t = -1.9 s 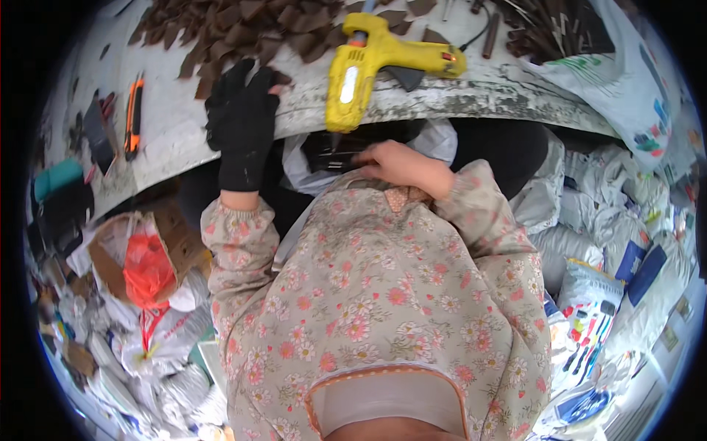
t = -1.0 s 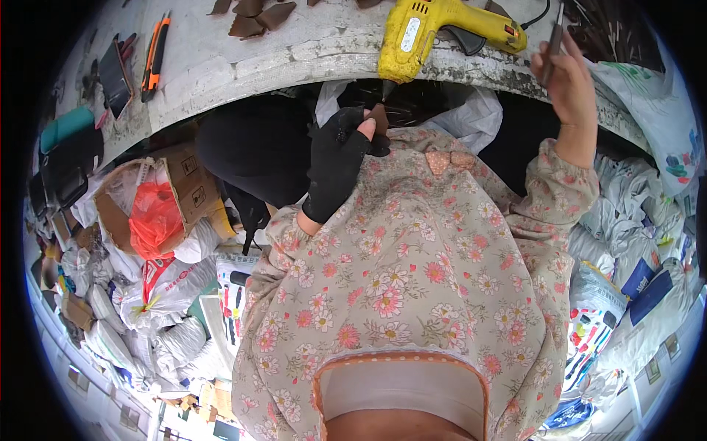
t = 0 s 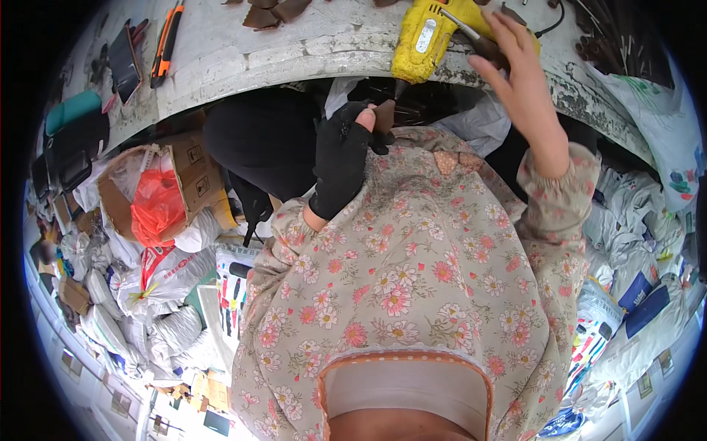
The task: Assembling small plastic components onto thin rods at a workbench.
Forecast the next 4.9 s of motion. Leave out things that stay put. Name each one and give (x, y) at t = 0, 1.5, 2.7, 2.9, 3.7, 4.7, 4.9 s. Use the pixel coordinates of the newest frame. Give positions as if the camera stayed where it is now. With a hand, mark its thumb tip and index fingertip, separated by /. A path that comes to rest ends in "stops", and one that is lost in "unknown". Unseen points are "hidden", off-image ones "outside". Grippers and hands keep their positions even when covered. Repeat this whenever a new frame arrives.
brown rod with metal tip: (478, 40) (416, 164) hidden hidden hidden hidden hidden
brown rod with metal tip: hidden hidden (592, 0) outside (490, 31) (434, 146) (434, 152)
small brown plastic head: hidden hidden hidden hidden (391, 116) (367, 121) (370, 136)
left hand: (367, 111)/(379, 110) (371, 158)/(368, 150) (377, 11)/outside (366, 7)/outside (384, 116)/(385, 108) (344, 87)/(363, 111) (351, 98)/(367, 113)
right hand: (486, 59)/(488, 21) (418, 168)/(403, 147) (596, 13)/(601, 1) outside (479, 63)/(503, 17) (452, 166)/(432, 135) (458, 175)/(433, 147)

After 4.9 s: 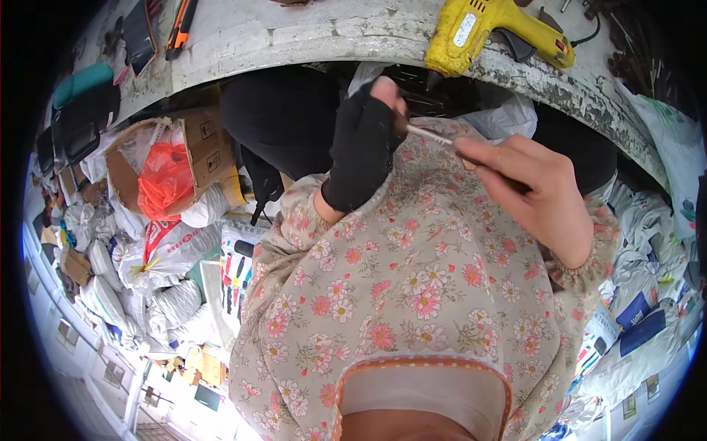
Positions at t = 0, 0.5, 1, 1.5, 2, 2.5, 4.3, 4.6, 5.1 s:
brown rod with metal tip: hidden hidden hidden hidden (627, 61) (592, 41) (464, 159) (464, 147) hidden
small brown plastic head: hidden hidden hidden hidden (376, 69) (417, 107) (407, 134) (402, 123) hidden
left hand: (383, 83)/(397, 101) (407, 113)/(407, 114) (383, 50)/(377, 38) outside (372, 76)/(373, 60) (411, 106)/(412, 97) (391, 94)/(405, 116) (416, 126)/(417, 123) outside
right hand: (487, 176)/(466, 144) (464, 165)/(447, 138) (422, 113)/(415, 99) (543, 102)/(537, 78) (635, 74)/(638, 62) (595, 57)/(616, 37) (480, 181)/(459, 152) (463, 159)/(447, 135) (419, 106)/(414, 92)

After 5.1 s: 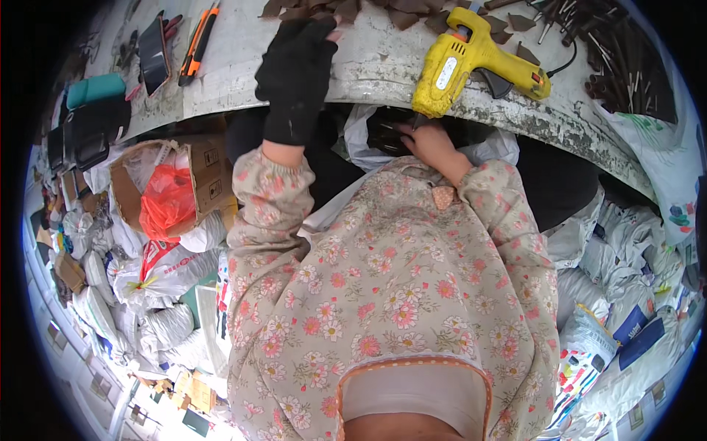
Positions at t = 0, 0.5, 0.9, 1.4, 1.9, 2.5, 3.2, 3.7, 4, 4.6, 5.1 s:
brown rod with metal tip: hidden (599, 83) (608, 86) (528, 64) (496, 69) (448, 179) (437, 194) (429, 173) (413, 148) hidden hidden
small brown plastic head: hidden (366, 83) (369, 109) (401, 143) (404, 143) (380, 149) (394, 175) hidden hidden hidden hidden
left hand: (342, 46)/(336, 30) (365, 76)/(369, 59) (365, 116)/(359, 102) (398, 147)/(397, 136) (400, 145)/(399, 135) (363, 116)/(380, 146) (386, 140)/(394, 160) (386, 165)/(386, 161) (345, 98)/(338, 81) (324, 52)/(320, 26) (374, 134)/(372, 126)
right hand: (406, 143)/(401, 130) (593, 90)/(596, 78) (611, 88)/(607, 71) (521, 84)/(529, 42) (499, 93)/(510, 49) (466, 197)/(447, 167) (455, 209)/(432, 185) (433, 180)/(419, 160) (414, 155)/(405, 141) (588, 78)/(589, 67) (611, 87)/(615, 75)

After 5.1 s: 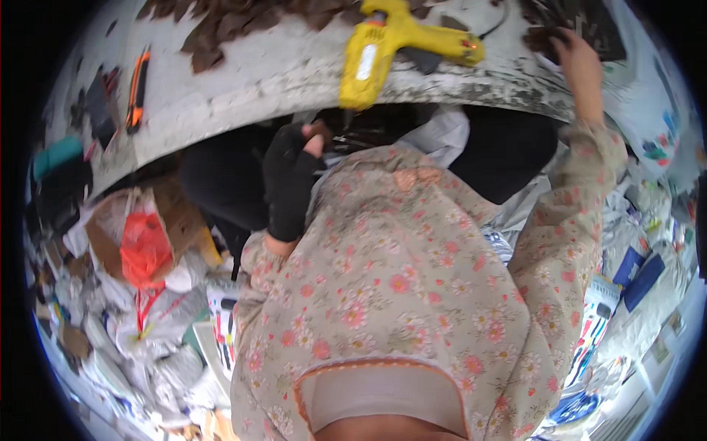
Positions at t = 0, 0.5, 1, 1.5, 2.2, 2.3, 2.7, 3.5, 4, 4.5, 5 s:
brown rod with metal tip: (551, 35) (493, 31) (430, 48) (420, 62) (388, 185) (398, 183) (408, 181) (379, 154) hidden hidden hidden
small brown plastic head: (320, 130) (348, 143) (353, 140) (335, 148) (323, 161) (329, 160) (336, 167) hidden hidden hidden hidden
small brown plastic head: hidden hidden hidden hidden hidden hidden hidden hidden hidden (270, 112) (345, 146)
left hand: (318, 139)/(315, 132) (342, 148)/(341, 137) (344, 141)/(347, 132) (318, 139)/(329, 137) (301, 132)/(322, 144) (305, 129)/(325, 143) (322, 132)/(339, 154) (329, 159)/(322, 148) (203, 82)/(198, 56) (272, 124)/(269, 106) (338, 150)/(338, 139)
right hand: (558, 41)/(561, 29) (529, 60)/(499, 23) (429, 67)/(441, 20) (424, 85)/(423, 47) (411, 197)/(384, 175) (419, 197)/(393, 173) (433, 196)/(408, 170) (380, 164)/(367, 149) (395, 161)/(382, 153) (536, 25)/(547, 22) (442, 48)/(445, 18)

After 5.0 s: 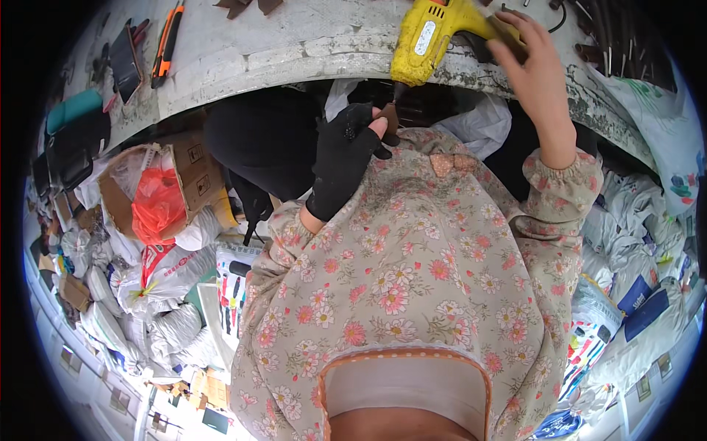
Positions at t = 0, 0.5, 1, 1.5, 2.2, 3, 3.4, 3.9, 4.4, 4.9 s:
brown rod with metal tip: (507, 39) (488, 33) (440, 132) (436, 166) (419, 140) hidden hidden hidden hidden hidden
small brown plastic head: (389, 118) (396, 113) (367, 120) (378, 146) hidden hidden hidden hidden hidden hidden
brown rod with metal tip: hidden hidden hidden hidden hidden (602, 42) (592, 54) (515, 39) (504, 39) (485, 70)
small brown plastic head: hidden hidden hidden hidden hidden (316, 51) (367, 98) (390, 116) (393, 112) (379, 115)
left hand: (382, 121)/(381, 110) (386, 114)/(390, 108) (347, 90)/(363, 113) (362, 106)/(374, 130) (375, 136)/(372, 126) (312, 56)/(308, 48) (361, 107)/(356, 92) (388, 119)/(384, 108) (389, 114)/(388, 103) (371, 112)/(370, 105)
right hand: (504, 39)/(511, 10) (496, 58)/(508, 13) (459, 154)/(443, 113) (464, 189)/(433, 159) (421, 149)/(407, 129) (600, 50)/(600, 36) (595, 64)/(603, 41) (510, 40)/(519, 12) (490, 58)/(510, 15) (485, 80)/(478, 48)

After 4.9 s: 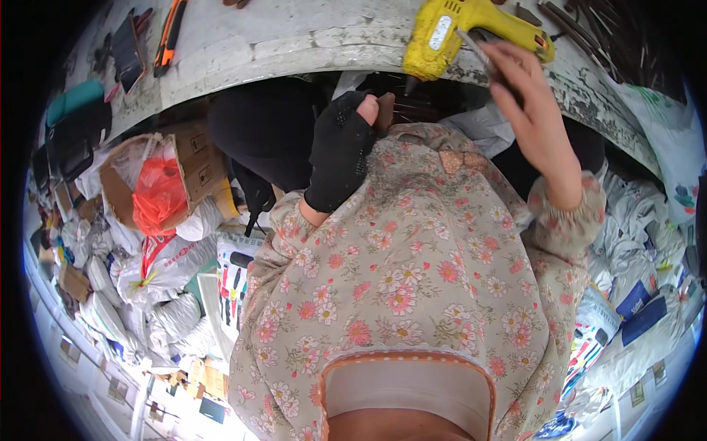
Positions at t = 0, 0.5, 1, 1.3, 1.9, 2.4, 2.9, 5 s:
brown rod with metal tip: (493, 68) (436, 148) (425, 149) (413, 135) (411, 137) hidden hidden hidden
small brown plastic head: (384, 111) (374, 125) (378, 136) (360, 123) (367, 125) hidden hidden hidden
brown rod with metal tip: hidden hidden hidden hidden hidden (562, 25) (567, 22) (449, 150)
left hand: (377, 109)/(375, 101) (359, 92)/(373, 109) (361, 103)/(371, 118) (373, 112)/(368, 114) (382, 124)/(376, 119) (370, 95)/(366, 83) (297, 4)/outside (352, 84)/(375, 109)
right hand: (493, 79)/(487, 46) (455, 169)/(431, 140) (428, 161)/(405, 139) (412, 147)/(396, 129) (416, 130)/(408, 123) (516, 165)/(511, 151) (570, 40)/(573, 22) (467, 172)/(451, 135)

